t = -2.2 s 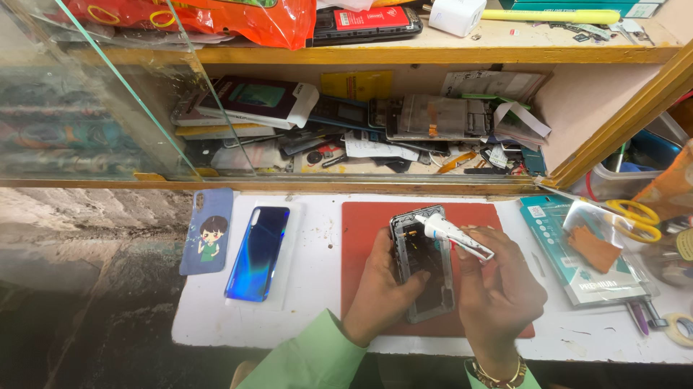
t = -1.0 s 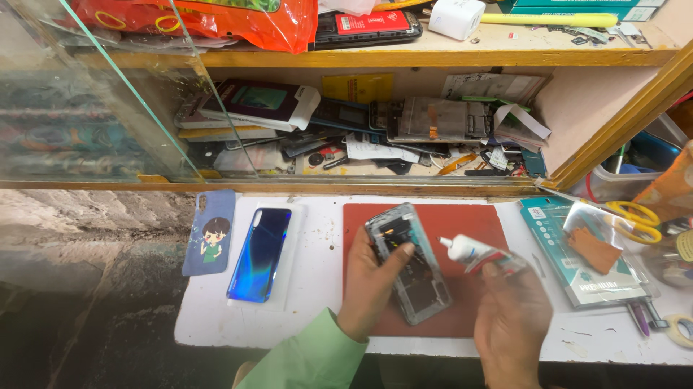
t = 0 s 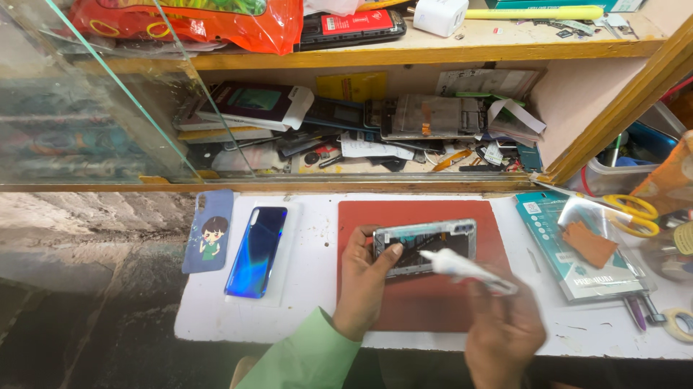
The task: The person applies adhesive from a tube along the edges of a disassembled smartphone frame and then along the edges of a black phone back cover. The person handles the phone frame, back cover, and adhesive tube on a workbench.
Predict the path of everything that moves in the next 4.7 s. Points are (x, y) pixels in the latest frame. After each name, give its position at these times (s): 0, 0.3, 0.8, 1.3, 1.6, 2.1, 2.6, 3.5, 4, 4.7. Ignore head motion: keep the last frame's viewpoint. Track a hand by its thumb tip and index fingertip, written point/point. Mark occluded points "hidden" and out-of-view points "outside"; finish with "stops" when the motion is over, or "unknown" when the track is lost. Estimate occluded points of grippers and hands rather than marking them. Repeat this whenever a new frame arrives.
white adhesive tube: (468, 270) (419, 260) (411, 254) (411, 249) (414, 248) (408, 250) (420, 248) (443, 245) (460, 243) (483, 240)
right hand: (475, 283)/(489, 266) (425, 274)/(437, 254) (417, 266)/(427, 250) (416, 259)/(425, 243) (420, 259)/(429, 243) (415, 260)/(424, 246) (426, 258)/(435, 243) (449, 255)/(462, 241) (467, 251)/(480, 238) (489, 249)/(503, 236)

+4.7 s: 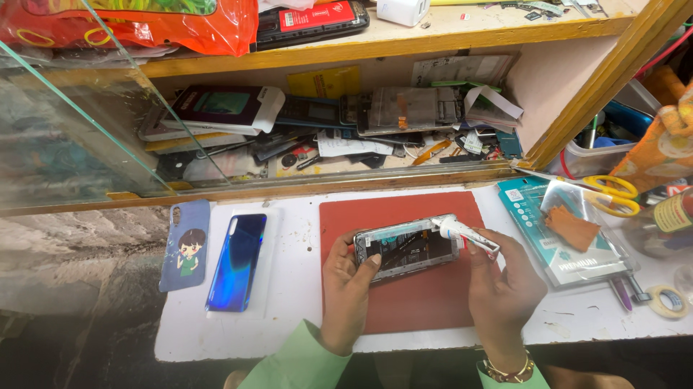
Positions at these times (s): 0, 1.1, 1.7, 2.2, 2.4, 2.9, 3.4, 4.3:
white adhesive tube: (466, 234) (491, 234) (407, 258) (392, 253) (397, 251) (405, 251) (394, 252) (421, 247)
right hand: (472, 243)/(485, 229) (496, 241)/(511, 231) (415, 272)/(425, 253) (400, 266)/(409, 249) (405, 263)/(417, 245) (413, 262)/(424, 245) (403, 263)/(412, 248) (427, 257)/(438, 242)

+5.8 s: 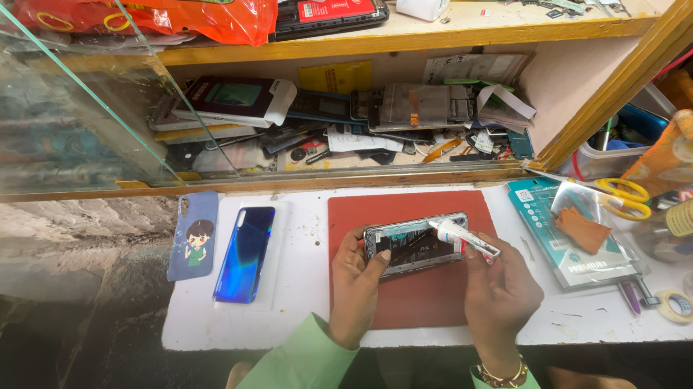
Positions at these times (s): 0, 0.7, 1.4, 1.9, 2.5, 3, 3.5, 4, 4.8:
white adhesive tube: (466, 238) (485, 235) (499, 233) (498, 233) (488, 235) (480, 235) (469, 236) (458, 238) (446, 240)
right hand: (469, 246)/(483, 236) (488, 244)/(501, 236) (503, 242)/(513, 233) (502, 242)/(514, 232) (492, 242)/(505, 235) (485, 243)/(496, 234) (474, 244)/(488, 234) (464, 247)/(478, 236) (452, 249)/(464, 235)

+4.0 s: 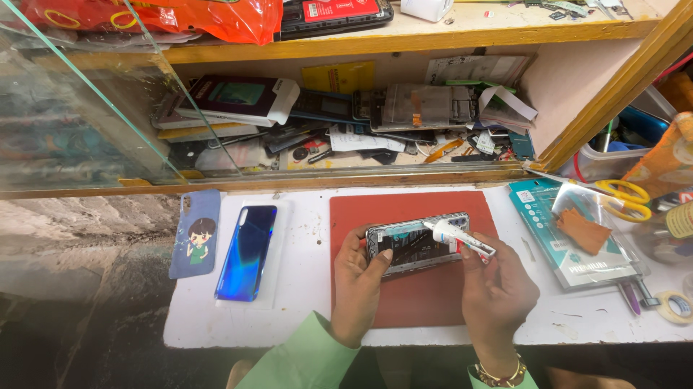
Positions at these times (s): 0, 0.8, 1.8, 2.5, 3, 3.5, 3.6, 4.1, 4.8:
white adhesive tube: (460, 238) (448, 239) (430, 242) (439, 242) (411, 250) (442, 244) (447, 243) (454, 246) (436, 246)
right hand: (465, 247)/(479, 236) (454, 249)/(466, 234) (437, 253)/(448, 237) (445, 254)/(457, 240) (418, 264)/(430, 247) (445, 256)/(459, 243) (452, 254)/(466, 242) (462, 256)/(471, 244) (442, 258)/(454, 244)

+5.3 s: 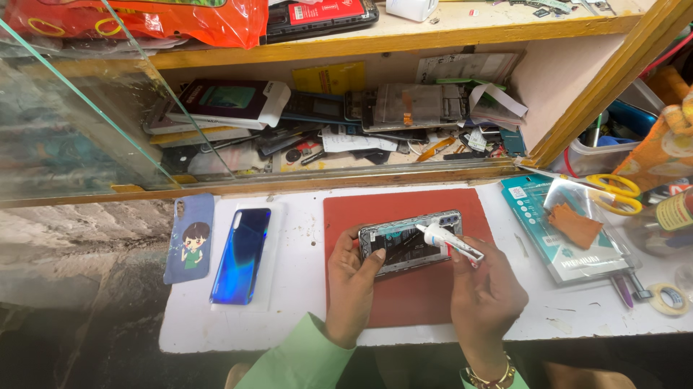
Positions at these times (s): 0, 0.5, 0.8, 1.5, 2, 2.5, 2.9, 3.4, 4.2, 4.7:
open smartphone frame with exposed black battery: (410, 244) (411, 245) (410, 247) (408, 276) (400, 244) stops
white adhesive tube: (450, 241) (482, 236) (497, 235) (478, 221) (456, 226) (423, 223) (410, 222) (418, 219) (417, 217) (427, 216)
left hand: (381, 252)/(375, 228) (382, 251)/(375, 227) (386, 251)/(373, 230) (411, 260)/(406, 240) (396, 235)/(382, 210) (402, 246)/(384, 210) stops
right hand: (457, 250)/(471, 238) (485, 247)/(498, 239) (512, 248)/(515, 227) (491, 231)/(488, 212) (462, 241)/(479, 222) (428, 234)/(441, 219) (417, 231)/(427, 217) (425, 228)/(434, 213) (424, 226)/(434, 212) (435, 225)/(445, 212)

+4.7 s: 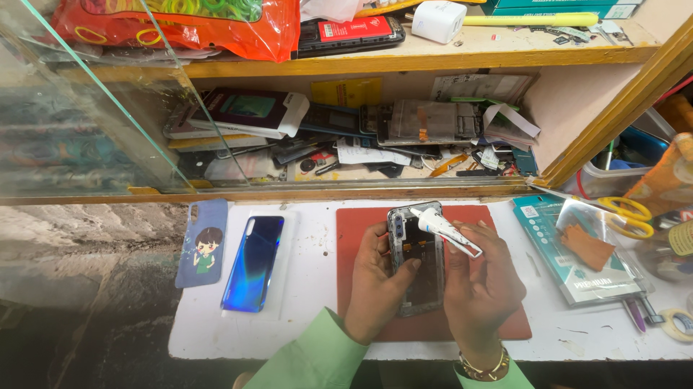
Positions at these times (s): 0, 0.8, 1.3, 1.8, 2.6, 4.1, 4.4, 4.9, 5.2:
white adhesive tube: (446, 231) (469, 228) (479, 228) (440, 238) (449, 237) (469, 231) (477, 230) (478, 230) (471, 230)
right hand: (453, 241)/(465, 228) (474, 238)/(488, 227) (485, 237)/(499, 227) (446, 249)/(459, 236) (455, 247)/(468, 233) (475, 240)/(490, 228) (483, 240)/(500, 229) (484, 240)/(502, 229) (476, 240)/(492, 228)

